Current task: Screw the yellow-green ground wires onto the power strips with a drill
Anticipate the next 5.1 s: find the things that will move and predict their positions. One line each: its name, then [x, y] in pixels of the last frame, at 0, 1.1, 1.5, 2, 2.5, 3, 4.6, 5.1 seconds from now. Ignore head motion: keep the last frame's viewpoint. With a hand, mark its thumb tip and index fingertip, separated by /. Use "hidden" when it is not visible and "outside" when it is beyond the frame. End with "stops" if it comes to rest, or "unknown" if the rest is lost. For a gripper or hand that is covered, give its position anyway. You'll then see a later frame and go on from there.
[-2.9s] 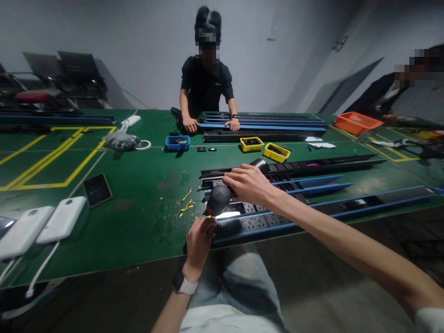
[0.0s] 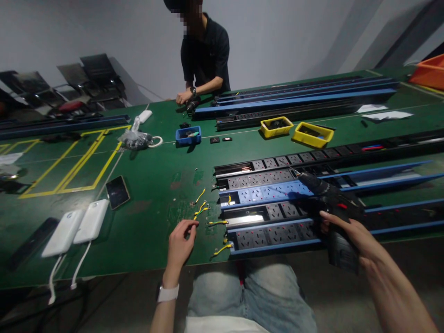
black cordless drill: [338, 205] [338, 206] [335, 205] [334, 204] [330, 203] hidden [326, 204] [329, 204]
yellow-green ground wire: [201, 208] [201, 208] [201, 208] [201, 206] [220, 211] [216, 211] stops
yellow-green ground wire: [199, 214] [200, 222] [190, 219] [188, 216] hidden hidden [191, 216] [190, 206]
left hand: [195, 227]/[199, 226] [190, 225]/[191, 224] [179, 224]/[179, 224] [199, 209]/[196, 208] [222, 206]/[225, 206] [218, 207]/[219, 199] [189, 219]/[189, 216] [199, 201]/[199, 201]

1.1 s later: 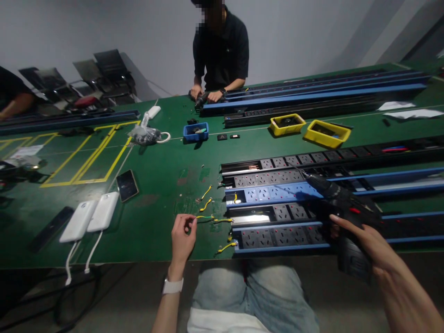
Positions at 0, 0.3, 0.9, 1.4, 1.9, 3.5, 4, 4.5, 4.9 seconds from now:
black cordless drill: [350, 209] [347, 208] [346, 207] [341, 205] hidden [337, 207] stops
yellow-green ground wire: [206, 204] [206, 204] [205, 202] [224, 208] [220, 208] stops
yellow-green ground wire: [204, 217] [194, 215] [193, 211] hidden hidden [195, 211] [194, 201] [191, 204] [183, 200]
left hand: [194, 220]/[195, 219] [183, 218]/[183, 218] [203, 205]/[201, 204] [227, 203]/[229, 203] [222, 203]/[223, 195] [193, 214]/[193, 211] [203, 197]/[203, 197] [199, 199]/[199, 198] [207, 195]/[205, 190]

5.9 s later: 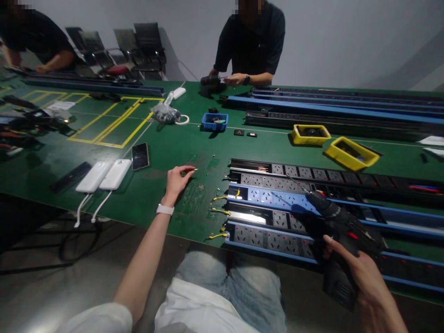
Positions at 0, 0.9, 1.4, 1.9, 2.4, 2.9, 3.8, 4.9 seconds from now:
black cordless drill: [345, 231] [347, 229] [348, 231] [348, 230] [347, 229] [346, 228] [346, 230] [295, 266]
left hand: [194, 172]/[195, 169] [211, 182]/[210, 180] [222, 193]/[221, 193] [217, 191]/[219, 186] [210, 181]/[212, 179] [217, 198]/[219, 197] [212, 188]/[214, 188] [210, 226]/[212, 222]
right hand: [323, 238]/[329, 250] [323, 237]/[328, 251] [323, 237]/[328, 251] [325, 238]/[330, 252] [322, 236]/[329, 251] [323, 236]/[329, 251] [322, 235]/[330, 247] [272, 284]/[280, 298]

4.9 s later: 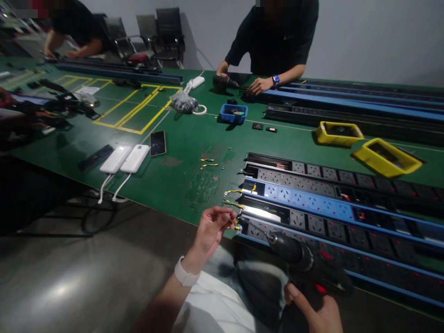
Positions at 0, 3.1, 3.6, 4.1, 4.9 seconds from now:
black cordless drill: [314, 268] hidden hidden [353, 251] [341, 246]
left hand: [229, 216]/[230, 213] [237, 192]/[240, 186] [238, 190]/[240, 190] [238, 191]/[240, 191] [236, 187]/[240, 187]

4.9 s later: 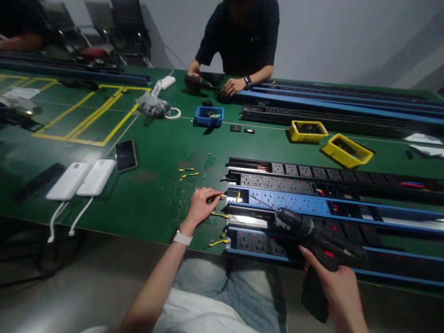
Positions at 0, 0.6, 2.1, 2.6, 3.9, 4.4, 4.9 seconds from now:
black cordless drill: [323, 244] [327, 245] [296, 216] [290, 209] [272, 209] [271, 209] [246, 174]
yellow-green ground wire: [218, 197] [217, 199] [216, 198] [219, 200] [227, 203] stops
right hand: [300, 248]/[308, 258] [303, 249]/[309, 257] [284, 227]/[301, 226] [281, 221]/[298, 224] [309, 211]/[278, 181] [294, 197]/[275, 188] [261, 177]/[261, 169]

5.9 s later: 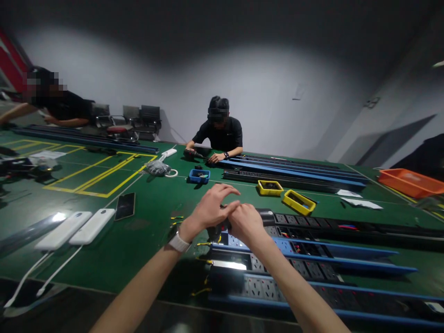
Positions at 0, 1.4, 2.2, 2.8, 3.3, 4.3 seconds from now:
left hand: [235, 203]/[238, 197] [222, 195]/[225, 207] [201, 229]/[203, 232] [200, 245]/[199, 248] stops

